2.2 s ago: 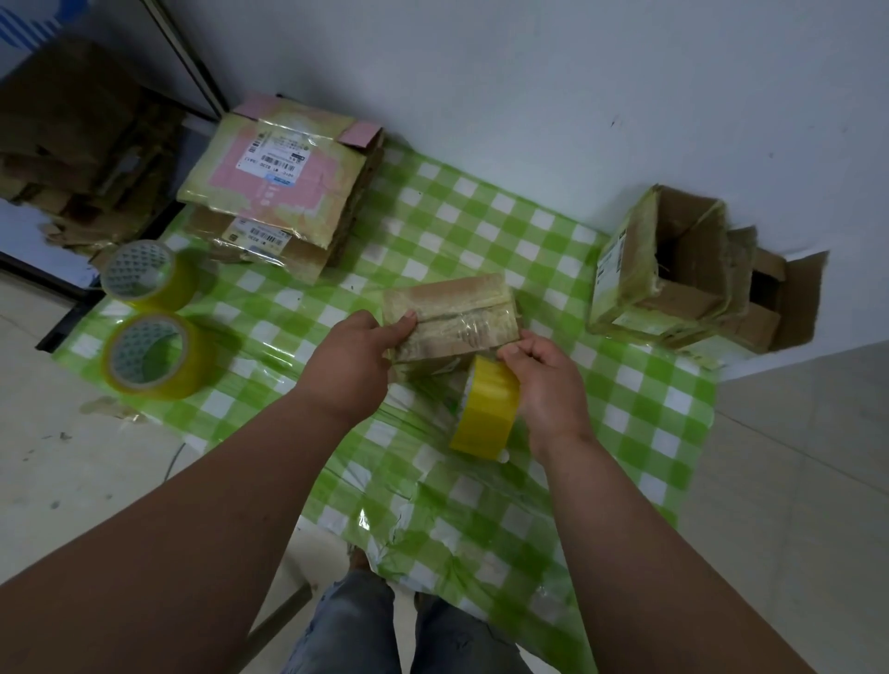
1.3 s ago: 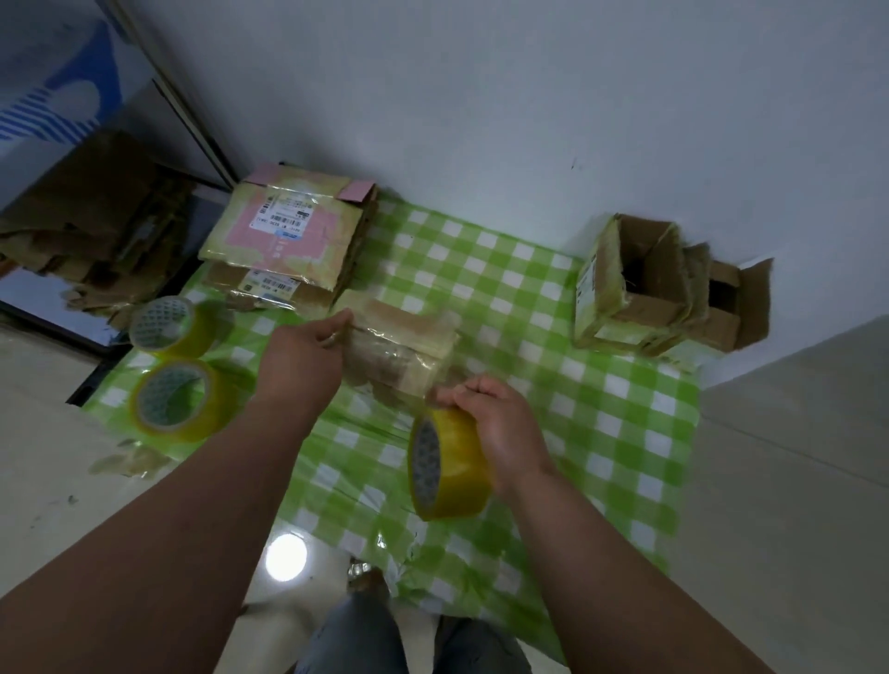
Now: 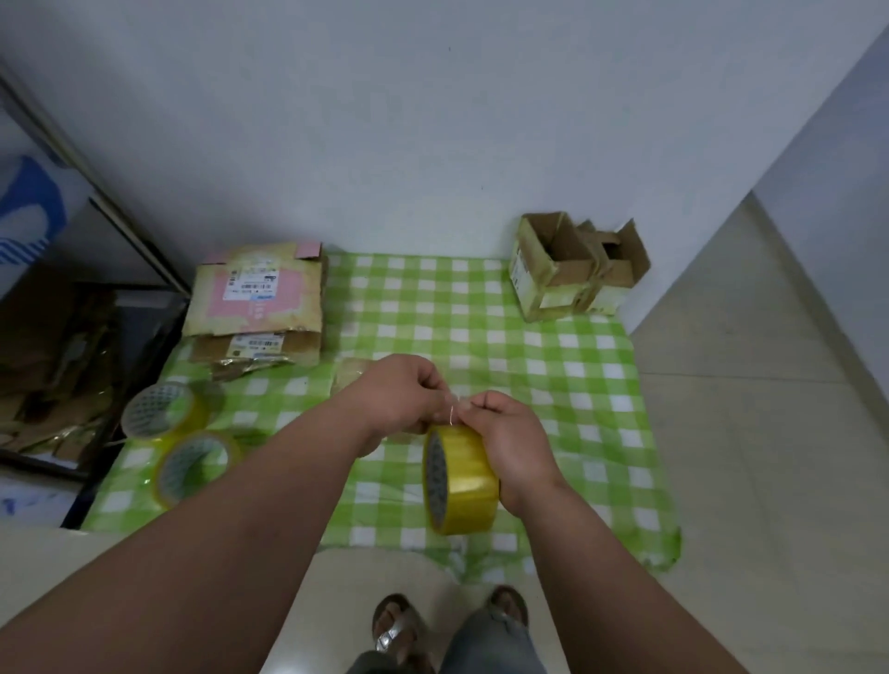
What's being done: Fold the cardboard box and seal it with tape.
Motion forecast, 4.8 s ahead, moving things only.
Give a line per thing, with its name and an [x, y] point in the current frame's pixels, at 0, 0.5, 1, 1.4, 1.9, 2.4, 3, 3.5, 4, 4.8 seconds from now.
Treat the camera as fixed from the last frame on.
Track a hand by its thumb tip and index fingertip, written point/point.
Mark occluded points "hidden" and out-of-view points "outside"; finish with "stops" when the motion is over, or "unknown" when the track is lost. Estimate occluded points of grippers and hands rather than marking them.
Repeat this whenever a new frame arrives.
small brown cardboard box: [356, 378] [356, 378] [356, 378] [356, 378] [356, 378] [356, 378] [356, 378] [404, 397] [399, 398] [388, 399]
yellow tape roll: [460, 479] [471, 449] [469, 429] [448, 475] [437, 486] [430, 484] [428, 461] [427, 456] [424, 470] [416, 467]
left hand: [455, 409]/[445, 406] [438, 372]/[437, 382] [447, 336]/[447, 344] [447, 335]/[444, 342] [454, 336]/[451, 341] [447, 344]/[443, 347] [446, 365]/[445, 371] [440, 392]/[443, 377] [437, 398]/[443, 363] [436, 405]/[451, 392]
right hand: [452, 408]/[448, 417] [469, 400]/[480, 389] [474, 418]/[466, 439] [463, 452]/[466, 486] [452, 455]/[456, 494] [439, 453]/[456, 492] [429, 446]/[443, 426] [430, 440]/[428, 428] [439, 433]/[435, 431] [434, 420]/[442, 426]

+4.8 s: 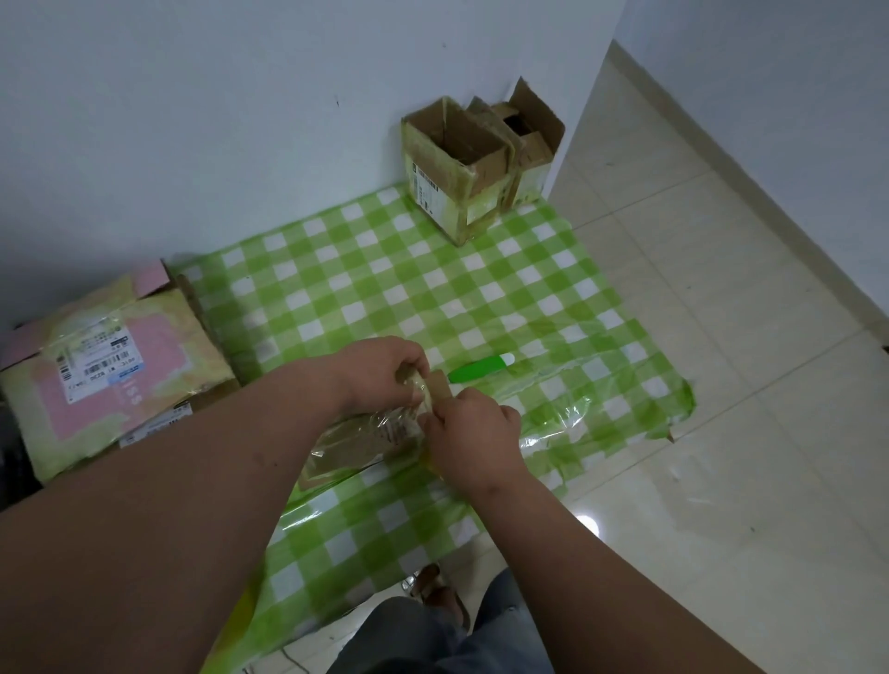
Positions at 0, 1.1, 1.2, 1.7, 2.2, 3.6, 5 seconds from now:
small brown cardboard box: [375, 428] [390, 405] [390, 406] [392, 388] [375, 389] [355, 387] [355, 387]
yellow tape roll: [433, 468] [462, 488] [465, 493] [446, 453] [449, 455] [464, 482] [463, 482]
green box cutter: [479, 368] [479, 368] [479, 368] [479, 368] [479, 368] [479, 368] [486, 345]
left hand: [421, 394]/[428, 369] [422, 418]/[408, 364] [423, 423]/[408, 360] [417, 403]/[394, 330] [408, 387]/[397, 333] [418, 435]/[387, 419] [424, 441]/[389, 415]
right hand: [428, 411]/[436, 408] [418, 423]/[437, 426] [416, 426]/[431, 425] [444, 458]/[441, 428] [442, 440]/[444, 451] [472, 486]/[479, 493] [491, 351]/[495, 345]

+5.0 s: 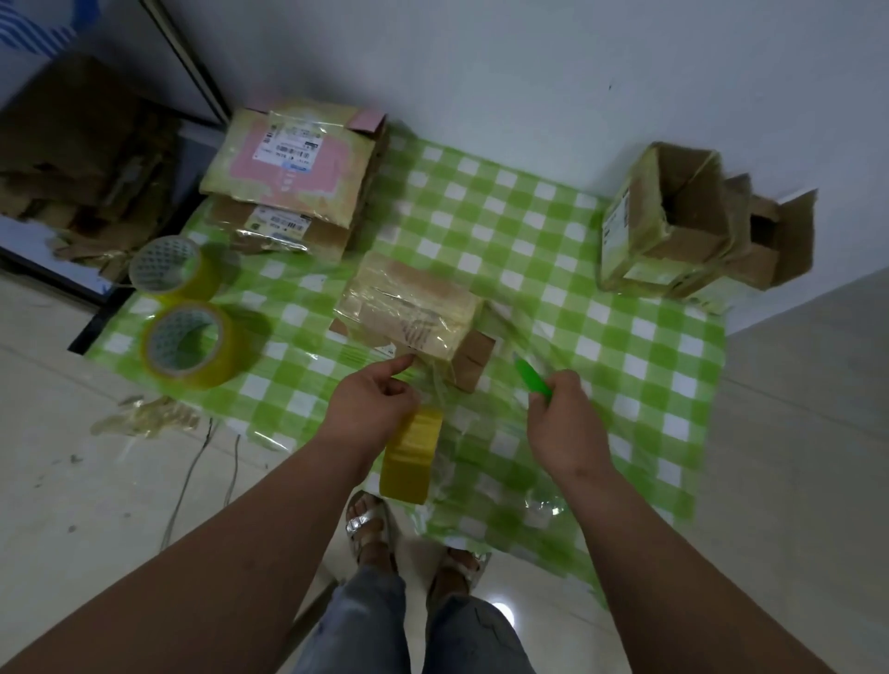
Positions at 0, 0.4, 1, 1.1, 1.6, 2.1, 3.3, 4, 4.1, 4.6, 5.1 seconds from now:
small brown cardboard box: [410, 314] [410, 314] [410, 314] [410, 314] [410, 314] [410, 314] [414, 299] [412, 297] [409, 296] [396, 290] [406, 305]
yellow tape roll: [411, 453] [413, 452] [413, 453] [413, 454] [414, 453] [401, 454] [344, 391] [342, 394] [338, 395] [330, 378] [325, 379]
green box cutter: [533, 379] [456, 400] [437, 386] [433, 383] [481, 404] [503, 413] [527, 430] stops
left hand: [416, 396]/[412, 354] [418, 395]/[410, 354] [420, 393]/[408, 351] [418, 394]/[404, 352] [417, 393]/[398, 336] [408, 399]/[388, 347] [376, 343]/[392, 271] [373, 344]/[393, 273] [367, 347]/[389, 268] [344, 340]/[343, 260] [338, 335]/[329, 295]
right hand: [535, 389]/[542, 388] [454, 408]/[458, 400] [444, 390]/[453, 393] [440, 386]/[449, 390] [492, 404]/[502, 409] [488, 401]/[496, 381] [446, 349]/[450, 346] [440, 349]/[466, 323] [426, 344]/[478, 307] [418, 334]/[461, 280] [355, 347]/[368, 352]

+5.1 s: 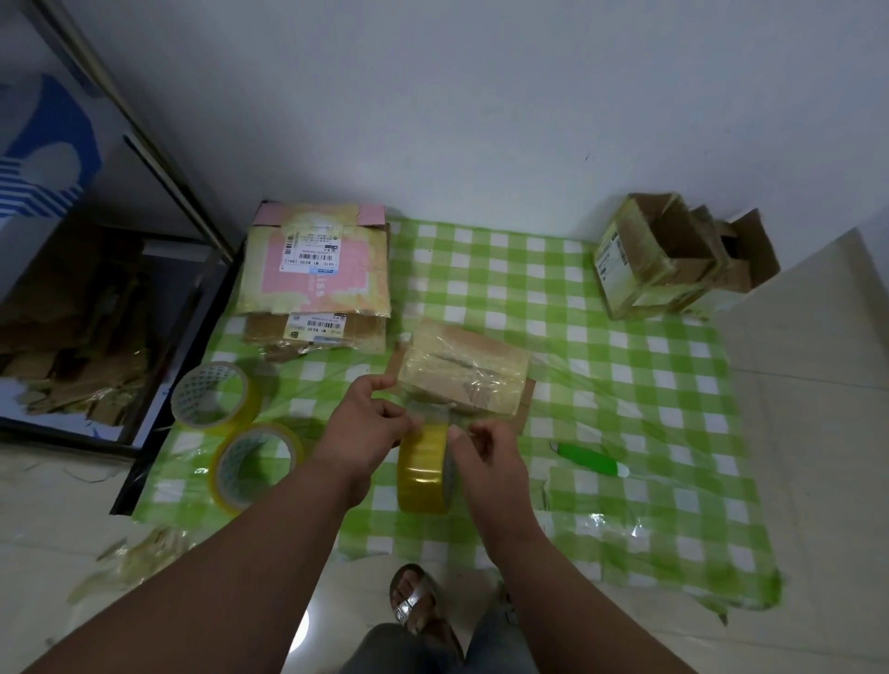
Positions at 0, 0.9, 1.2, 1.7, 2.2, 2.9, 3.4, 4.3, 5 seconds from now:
yellow tape roll: [425, 468] [462, 500] [493, 510] [541, 517] [547, 531] [478, 473] [476, 497] stops
left hand: [421, 422]/[397, 385] [465, 453]/[446, 407] [509, 461]/[485, 388] [550, 477]/[568, 455] [545, 488]/[550, 498] [428, 471]/[430, 474] [401, 393]/[380, 375] [423, 339]/[420, 339] [424, 340]/[427, 352]
right hand: [450, 430]/[458, 431] [488, 439]/[482, 451] [534, 441]/[531, 458] [564, 453]/[560, 468] [564, 476]/[565, 490] [473, 515]/[467, 498] [520, 452]/[522, 437] [506, 360]/[528, 347] [505, 366]/[518, 354]

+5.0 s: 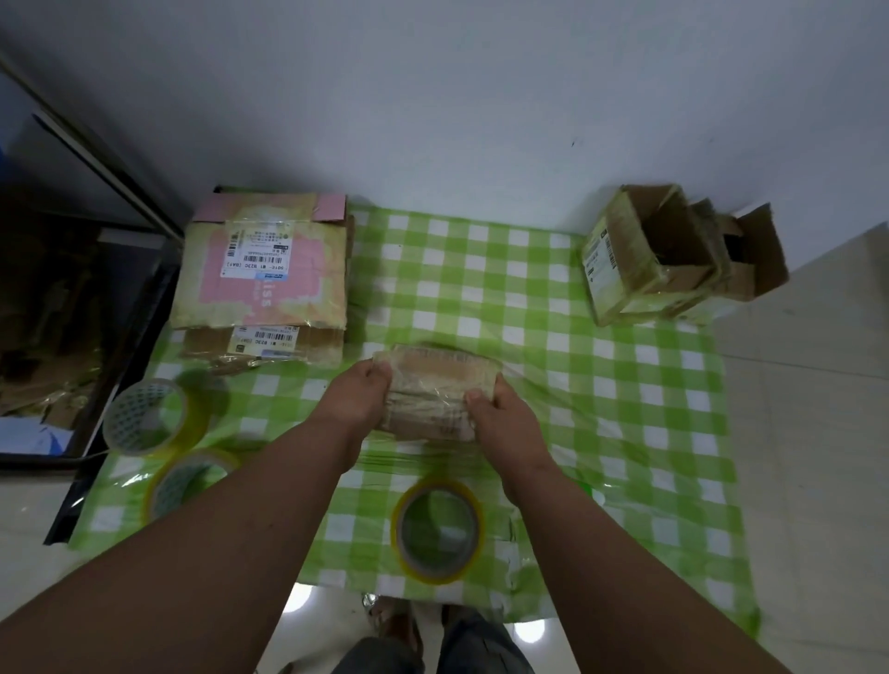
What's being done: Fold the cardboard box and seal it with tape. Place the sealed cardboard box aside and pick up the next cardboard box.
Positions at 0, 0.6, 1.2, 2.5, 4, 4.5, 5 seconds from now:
small brown cardboard box: [435, 395] [440, 365] [473, 368] [580, 250] [568, 257] stops
pink cardboard box: [264, 261] [264, 261] [264, 261] [264, 261] [264, 261] [247, 209] [351, 199]
left hand: [382, 356]/[389, 366] [373, 353]/[371, 348] [431, 378]/[401, 349] [561, 298]/[568, 283] [209, 338]/[212, 282] [166, 249]/[183, 217] [228, 269]/[242, 255]
right hand: [471, 387]/[490, 368] [498, 372]/[509, 374] [487, 429]/[505, 394] [585, 338]/[597, 307] [311, 332]/[319, 282] [273, 239]/[310, 183] [465, 252]/[527, 234]

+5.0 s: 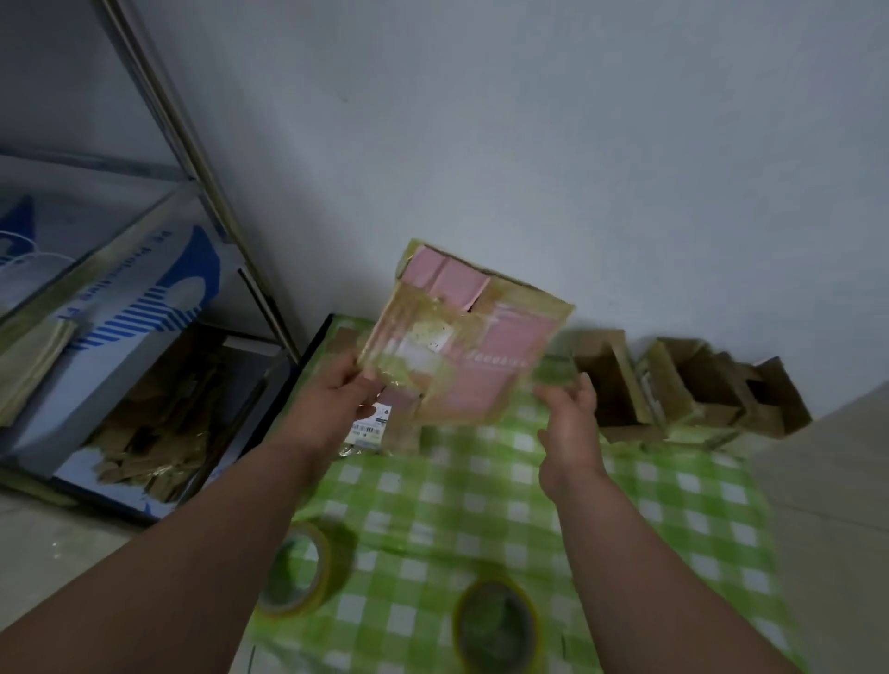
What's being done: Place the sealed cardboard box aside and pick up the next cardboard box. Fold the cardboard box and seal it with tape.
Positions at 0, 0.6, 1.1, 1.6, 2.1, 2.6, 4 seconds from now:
pink cardboard box: [458, 338] [517, 427] [498, 445] [495, 447] [497, 447] [502, 450] [498, 456]
left hand: [374, 378]/[387, 370] [435, 425]/[441, 383] [424, 401]/[443, 413] [442, 418]/[435, 404] [455, 436]/[447, 411] [450, 427]/[456, 402] [452, 439]/[453, 411]
right hand: [536, 379]/[580, 369] [583, 432]/[596, 395] [550, 446]/[565, 406] [559, 445]/[549, 443] [566, 436]/[565, 448] [561, 409]/[582, 422] [541, 457]/[547, 437]

